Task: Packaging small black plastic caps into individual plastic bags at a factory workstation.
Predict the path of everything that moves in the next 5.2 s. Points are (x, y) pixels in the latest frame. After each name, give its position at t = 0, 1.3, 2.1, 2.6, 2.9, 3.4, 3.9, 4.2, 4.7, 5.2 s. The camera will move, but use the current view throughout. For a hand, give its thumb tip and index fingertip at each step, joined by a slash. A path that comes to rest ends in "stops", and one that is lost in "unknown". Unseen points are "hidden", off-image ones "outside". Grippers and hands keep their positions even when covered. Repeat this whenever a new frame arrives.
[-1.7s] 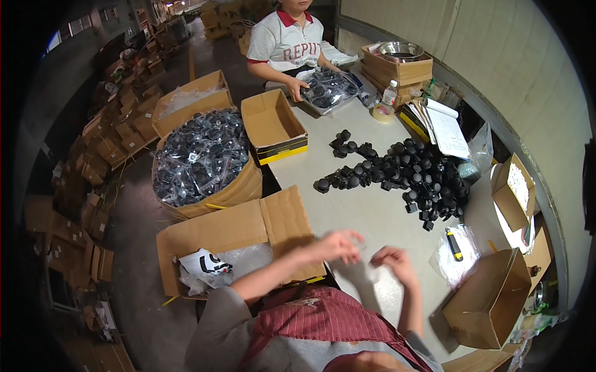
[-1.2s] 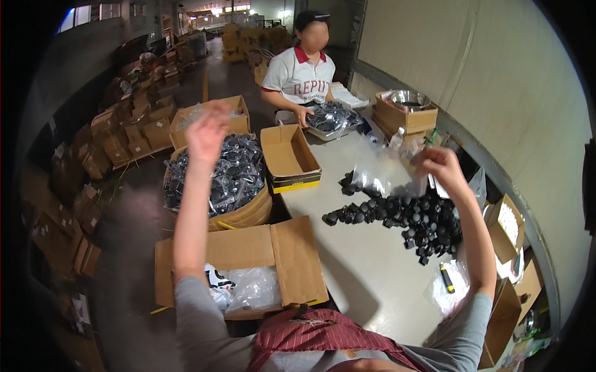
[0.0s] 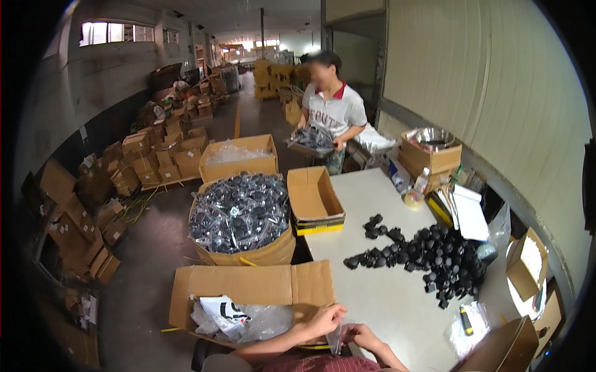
clear plastic zip bag: (337, 338) (349, 328) (352, 330) (359, 316) (362, 297) (346, 282) (389, 302) (383, 315) (368, 307) (366, 308)
black plastic caster cap: hidden hidden hidden hidden hidden (433, 288) (423, 321) (419, 330) (391, 333) (382, 330)
left hand: (341, 316)/(345, 308) (344, 328)/(340, 329) (353, 330)/(352, 336) (353, 322)/(351, 318) (367, 316)/(367, 311) (340, 283)/(339, 280) (381, 312)/(384, 311) (368, 331)/(375, 327) (361, 332)/(369, 323) (366, 333)/(373, 322)
right hand: (343, 339)/(339, 335) (355, 331)/(354, 333) (356, 334)/(358, 339) (373, 318)/(373, 312) (380, 320)/(380, 304) (430, 287)/(446, 276) (411, 331)/(438, 318) (411, 340)/(425, 333) (395, 334)/(387, 332) (381, 340)/(385, 332)

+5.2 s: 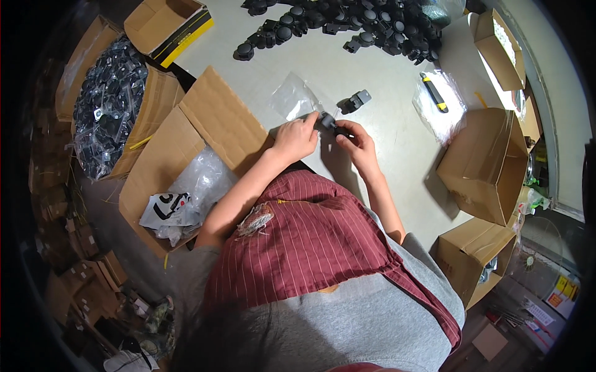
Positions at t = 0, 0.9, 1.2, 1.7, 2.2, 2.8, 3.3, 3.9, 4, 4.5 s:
clear plastic zip bag: (298, 100) (303, 99) (300, 101) (301, 102) (289, 107) (275, 110) (281, 110) (292, 99) (294, 100) (297, 101)
black plastic caster cap: (332, 125) (319, 128) (315, 116) (314, 115) (297, 111) (274, 109) (277, 108) (289, 91) stops
black plastic caster cap: (356, 101) (356, 101) (356, 101) (356, 101) (356, 101) (356, 101) (356, 101) (356, 101) (356, 101) (343, 116)
left hand: (314, 132)/(317, 114) (308, 134)/(316, 106) (308, 136)/(312, 103) (307, 137)/(313, 105) (305, 135)/(304, 105) (305, 135)/(312, 107) (302, 137)/(306, 111) (302, 133)/(304, 107) (297, 133)/(297, 109) (303, 131)/(297, 128)
right hand: (338, 137)/(338, 123) (323, 143)/(319, 126) (326, 126)/(331, 123) (317, 132)/(320, 138) (324, 136)/(317, 128) (296, 136)/(287, 118) (301, 152)/(285, 131) (313, 151)/(298, 130) (331, 150)/(313, 135) (344, 126)/(351, 118)

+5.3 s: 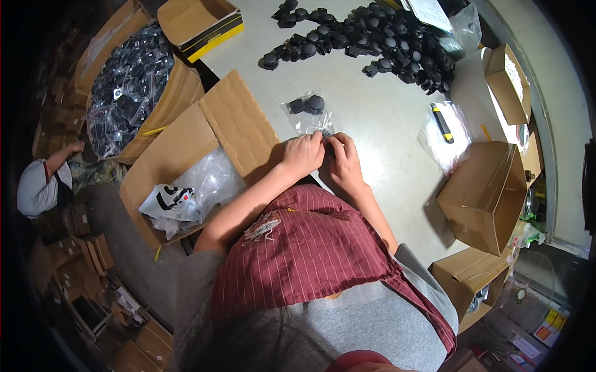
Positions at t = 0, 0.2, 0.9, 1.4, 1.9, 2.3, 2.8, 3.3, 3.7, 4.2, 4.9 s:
clear plastic zip bag: (310, 116) (311, 116) (311, 113) (308, 113) (312, 110) (316, 121) (313, 115) (314, 125) (330, 150) (345, 164) (341, 163)
black plastic caster cap: (307, 105) (307, 105) (307, 105) (307, 105) (307, 105) (307, 105) (307, 105) (310, 114) (326, 150) (334, 172) (328, 172)
black plastic caster cap: (330, 143) (337, 148) (331, 141) (324, 136) (326, 134) (327, 144) (323, 134) (321, 136) (336, 151) (350, 171) (344, 169)
left hand: (323, 142)/(318, 140) (324, 141)/(319, 139) (317, 145)/(314, 143) (312, 143)/(310, 142) (320, 148)/(312, 138) (327, 159)/(314, 144) (316, 149)/(311, 146) (322, 160)/(320, 153) (314, 142)/(305, 143) (339, 173)/(340, 150) (336, 150)/(335, 145)
right hand: (333, 157)/(333, 137) (340, 158)/(348, 138) (330, 156)/(335, 141) (327, 150)/(332, 134) (342, 135)/(341, 122) (334, 158)/(340, 143) (321, 150)/(330, 138) (321, 145)/(330, 135) (350, 152)/(347, 151) (367, 160)/(360, 159) (354, 164)/(356, 157)

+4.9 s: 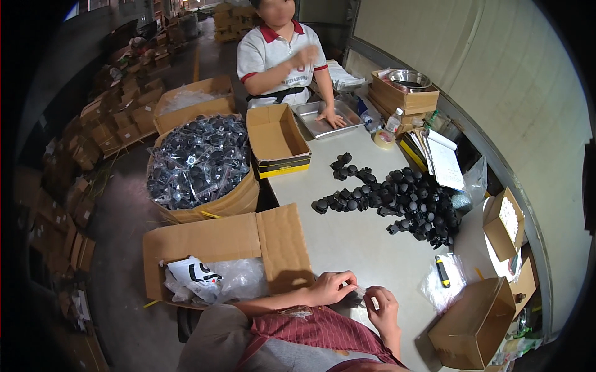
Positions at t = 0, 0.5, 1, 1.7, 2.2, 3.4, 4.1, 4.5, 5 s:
clear plastic zip bag: (356, 297) (351, 296) (348, 289) (357, 293) (344, 289) (452, 321) hidden hidden hidden
black plastic caster cap: (352, 299) (349, 293) (345, 288) (344, 287) (343, 287) (474, 317) hidden hidden hidden
black plastic caster cap: (358, 301) (353, 299) (349, 296) (348, 295) (347, 295) (458, 329) hidden hidden hidden
clear plastic zip bag: hidden hidden hidden hidden hidden hidden hidden (427, 285) (390, 285)
left hand: (355, 287)/(355, 283) (352, 286)/(352, 284) (343, 271)/(341, 270) (356, 291)/(356, 288) (340, 273)/(338, 272) (340, 270)/(346, 267) (334, 272)/(342, 265) (335, 273)/(341, 263) (362, 278)/(365, 270)
right hand: (365, 299)/(368, 294) (357, 293)/(358, 289) (367, 303)/(369, 302) (356, 297)/(362, 292) (358, 300)/(363, 299) (443, 326)/(448, 321) (458, 311)/(458, 306) (434, 285)/(435, 286) (400, 284)/(405, 284)

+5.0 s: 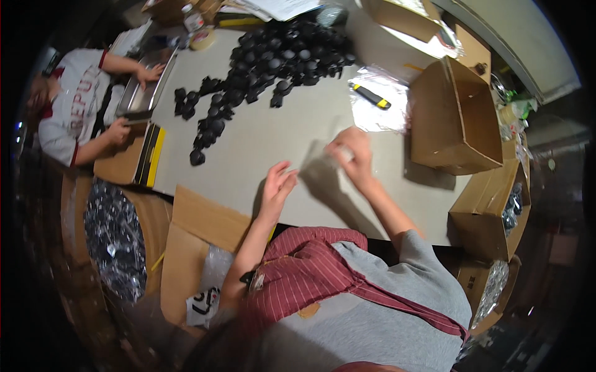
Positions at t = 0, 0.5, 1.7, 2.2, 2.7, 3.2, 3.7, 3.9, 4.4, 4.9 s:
clear plastic zip bag: (321, 160) (275, 175) (266, 184) (262, 185) (256, 199) (267, 200) (258, 190) (243, 196) (200, 216) (164, 216)
black plastic caster cap: (197, 157) (197, 157) (197, 157) (197, 157) (197, 157) (197, 157) (197, 157) (197, 157) (197, 157) (218, 159)
left hand: (290, 177)/(289, 165) (267, 174)/(270, 168) (259, 187)/(251, 178) (245, 197)/(234, 189) (276, 190)/(269, 192) (281, 197)/(288, 205) (264, 199)/(260, 202) (271, 201)/(266, 201) (204, 230)/(197, 229) (166, 227)/(165, 224)
right hand: (330, 149)/(336, 146) (287, 173)/(288, 160) (279, 179)/(274, 172) (283, 179)/(284, 176) (281, 190)/(289, 193) (285, 198)/(293, 205) (282, 185)/(272, 176) (272, 191)/(257, 187) (224, 188)/(207, 172) (225, 167)/(210, 150)

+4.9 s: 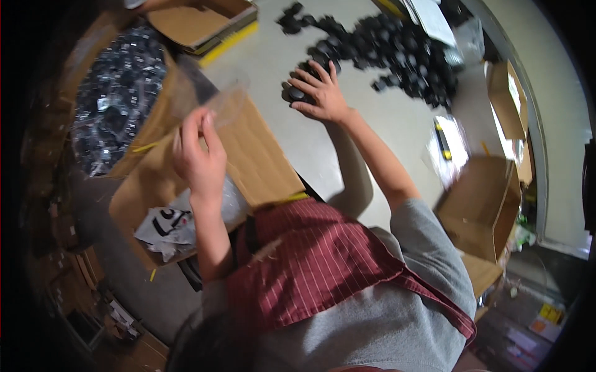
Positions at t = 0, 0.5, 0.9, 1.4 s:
clear plastic zip bag: (216, 102) (326, 116) (312, 114) (308, 116)
black plastic caster cap: (293, 93) (363, 130) (369, 134) (382, 144)
black plastic caster cap: (308, 74) (364, 102) stops
left hand: (208, 117)/(208, 112) (313, 138)/(319, 133) (310, 138)/(310, 137) (312, 141)/(316, 137)
right hand: (295, 106)/(293, 79) (372, 146)/(385, 132) (377, 142)/(364, 132) (372, 152)/(388, 132)

